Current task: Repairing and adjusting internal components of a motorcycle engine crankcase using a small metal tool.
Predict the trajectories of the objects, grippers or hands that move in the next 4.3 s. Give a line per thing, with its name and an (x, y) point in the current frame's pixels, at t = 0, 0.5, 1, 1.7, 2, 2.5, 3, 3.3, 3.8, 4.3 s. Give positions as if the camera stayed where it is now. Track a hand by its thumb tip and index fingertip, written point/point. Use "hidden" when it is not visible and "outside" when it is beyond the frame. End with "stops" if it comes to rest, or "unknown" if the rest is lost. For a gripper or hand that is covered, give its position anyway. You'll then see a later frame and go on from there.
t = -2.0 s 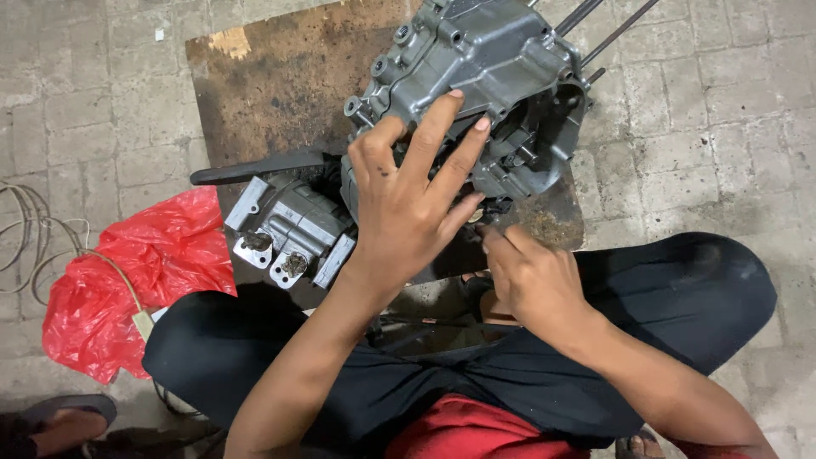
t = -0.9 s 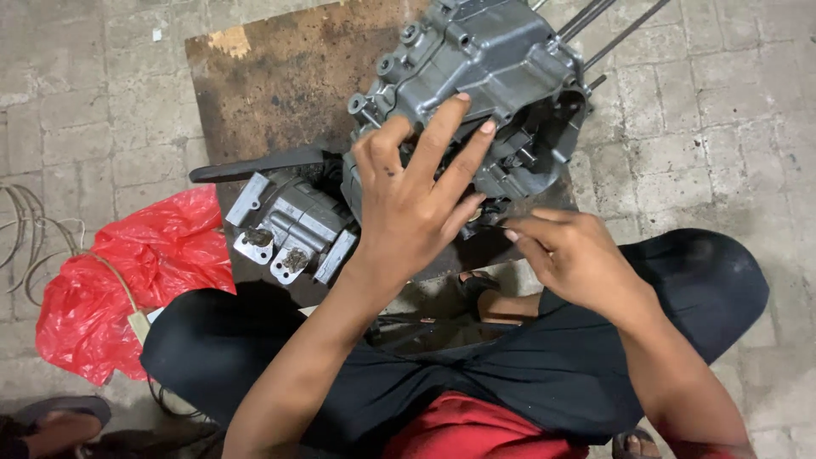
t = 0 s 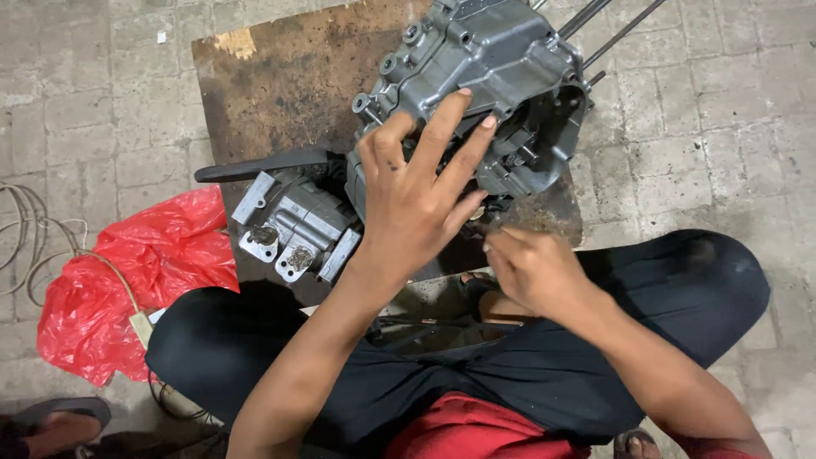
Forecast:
right hand: (500, 250)/(492, 251) (496, 245)/(483, 227) (498, 247)/(494, 241) (495, 251)/(490, 236) (495, 248)/(495, 247) (494, 252)/(497, 253) (492, 244)/(496, 252) (494, 249)/(499, 257) (492, 253)/(497, 257) (502, 249)/(504, 255)

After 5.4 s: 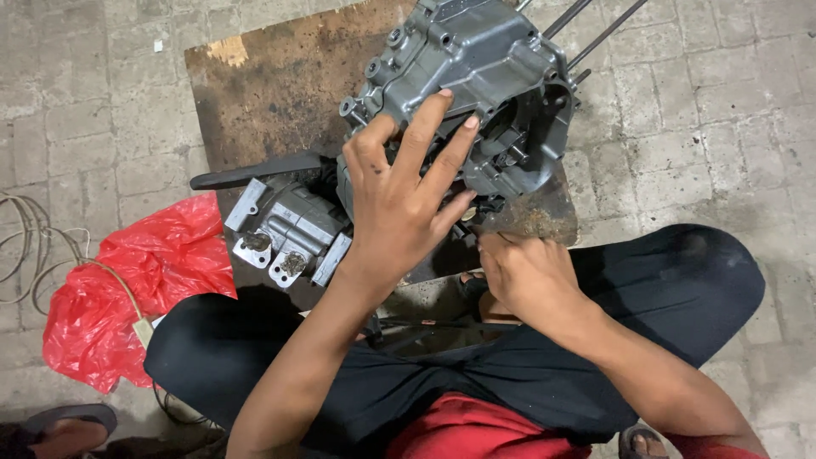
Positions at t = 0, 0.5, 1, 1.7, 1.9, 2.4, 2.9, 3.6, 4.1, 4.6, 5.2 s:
thin flat metal blade: (477, 235) (477, 234) (477, 233) (478, 233) (481, 234) (486, 229) (492, 232) (493, 230) (493, 232) (489, 234) (497, 231)
right hand: (492, 254)/(498, 258) (492, 260)/(500, 260) (491, 259)/(498, 259) (489, 249)/(494, 251) (494, 246)/(497, 257) (496, 245)/(501, 249) (503, 241)/(506, 239) (507, 245)/(502, 241) (515, 246)/(505, 236) (512, 256)/(494, 234) (507, 244)/(496, 230)

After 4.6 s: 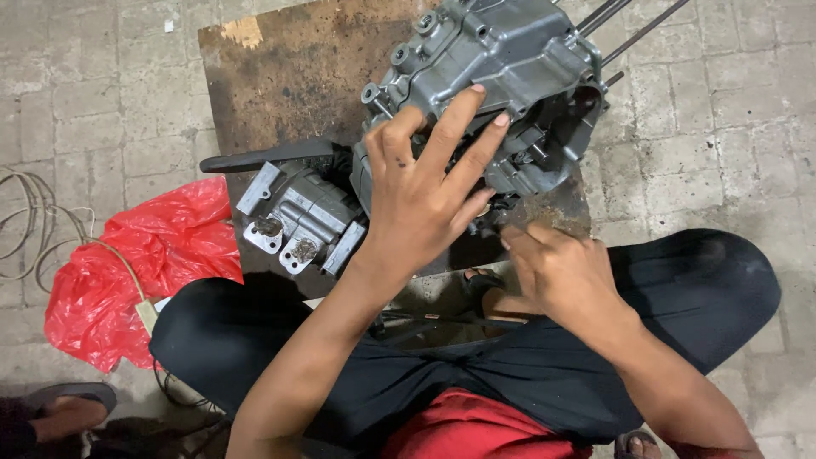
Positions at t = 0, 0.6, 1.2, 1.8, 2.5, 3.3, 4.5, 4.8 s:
thin flat metal blade: (502, 231) (511, 228) (491, 226) (501, 232) (528, 235) (540, 224) (567, 201) (575, 195)
left hand: (487, 185)/(502, 120) (488, 185)/(502, 119) (487, 187)/(502, 117) (484, 194)/(503, 124) (482, 178)/(499, 120) (519, 227)/(481, 194) (504, 218)/(479, 213) (492, 194)/(469, 191)
right hand: (525, 254)/(508, 230) (522, 242)/(510, 227) (507, 241)/(494, 226) (514, 246)/(503, 235) (532, 245)/(514, 233) (536, 236)/(520, 221) (569, 213)/(554, 198) (574, 202)/(562, 191)

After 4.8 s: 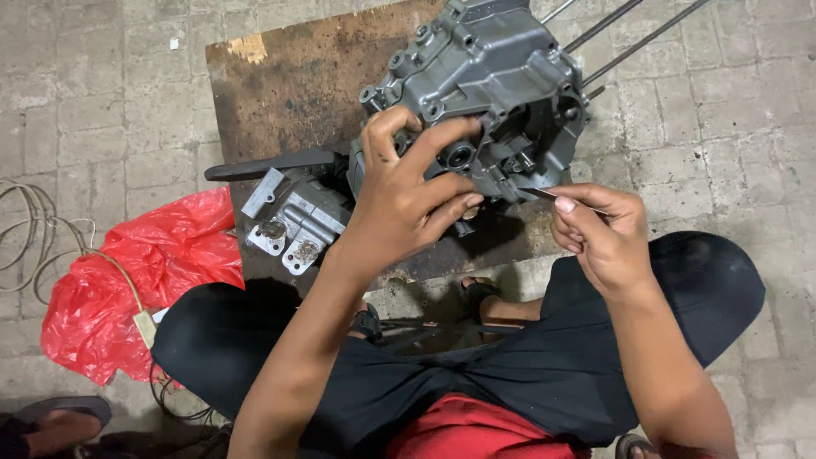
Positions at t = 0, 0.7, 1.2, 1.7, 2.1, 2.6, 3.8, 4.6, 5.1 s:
thin flat metal blade: (562, 199) (534, 206) (538, 203) (538, 202) (537, 203) (537, 203) (483, 228) (484, 221) (484, 221)
left hand: (482, 197)/(461, 195) (479, 215)/(456, 211) (459, 245)/(455, 235) (451, 241)/(445, 236) (462, 239)/(449, 236) (464, 245)/(447, 238) (470, 208)/(471, 199) (480, 224)/(468, 200) (472, 222)/(469, 198)
right hand: (561, 206)/(549, 195) (523, 212)/(518, 197) (528, 207)/(520, 197) (528, 207)/(521, 196) (526, 208)/(520, 195) (526, 209)/(520, 196) (494, 248)/(494, 244) (487, 236)/(485, 210) (482, 230)/(472, 222)

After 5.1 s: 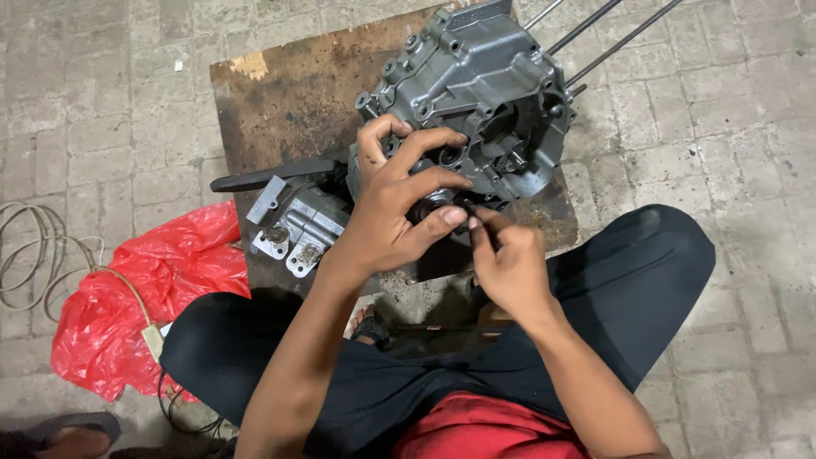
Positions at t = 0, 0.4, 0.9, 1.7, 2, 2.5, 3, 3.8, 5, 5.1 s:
thin flat metal blade: (481, 219) (491, 221) (486, 215) (478, 225) (480, 220) (487, 222) (476, 224) (475, 235) (571, 199) (572, 197)
left hand: (465, 213)/(462, 194) (465, 213)/(462, 194) (463, 211)/(461, 191) (456, 213)/(460, 195) (447, 211)/(460, 192) (454, 207)/(459, 191) (453, 198)/(453, 196) (456, 189)/(452, 189) (465, 194)/(454, 188) (466, 194)/(454, 188)
right hand: (479, 229)/(469, 221) (485, 223)/(482, 212) (485, 224)/(477, 212) (474, 231)/(463, 216) (480, 225)/(472, 218) (481, 225)/(476, 215) (475, 234)/(465, 229) (470, 248)/(461, 247) (575, 202)/(573, 201) (576, 199)/(576, 195)

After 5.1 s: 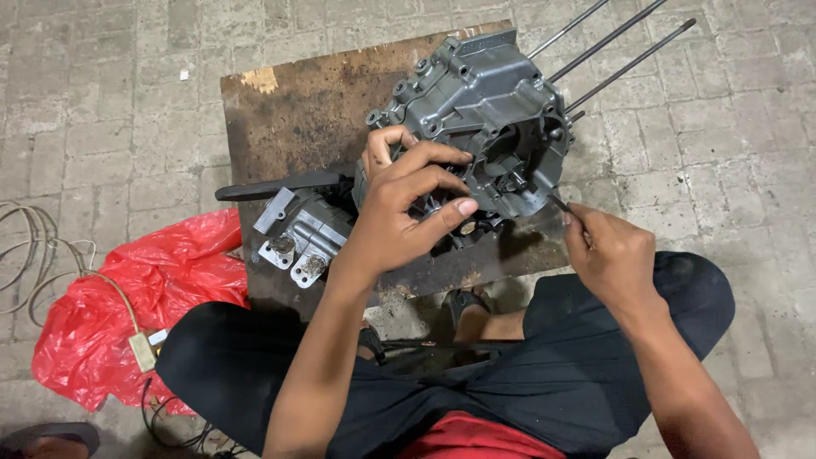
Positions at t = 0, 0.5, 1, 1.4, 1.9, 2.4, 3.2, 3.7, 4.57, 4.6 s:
thin flat metal blade: (569, 212) (560, 212) (558, 214) (562, 211) (559, 217) (540, 243) (507, 250) (505, 193) stops
left hand: (478, 203)/(464, 198) (478, 208)/(467, 201) (479, 209)/(467, 203) (479, 209)/(467, 203) (479, 208)/(466, 204) (482, 225)/(467, 215) (476, 238)/(451, 238) (478, 250)/(446, 241) stops
right hand: (572, 214)/(572, 210) (568, 224)/(565, 219) (563, 226)/(563, 224) (567, 219)/(573, 227) (561, 225)/(564, 227) (548, 248)/(544, 238) (513, 257)/(513, 247) (519, 201)/(513, 191) (514, 207)/(508, 198) (513, 210)/(506, 201)

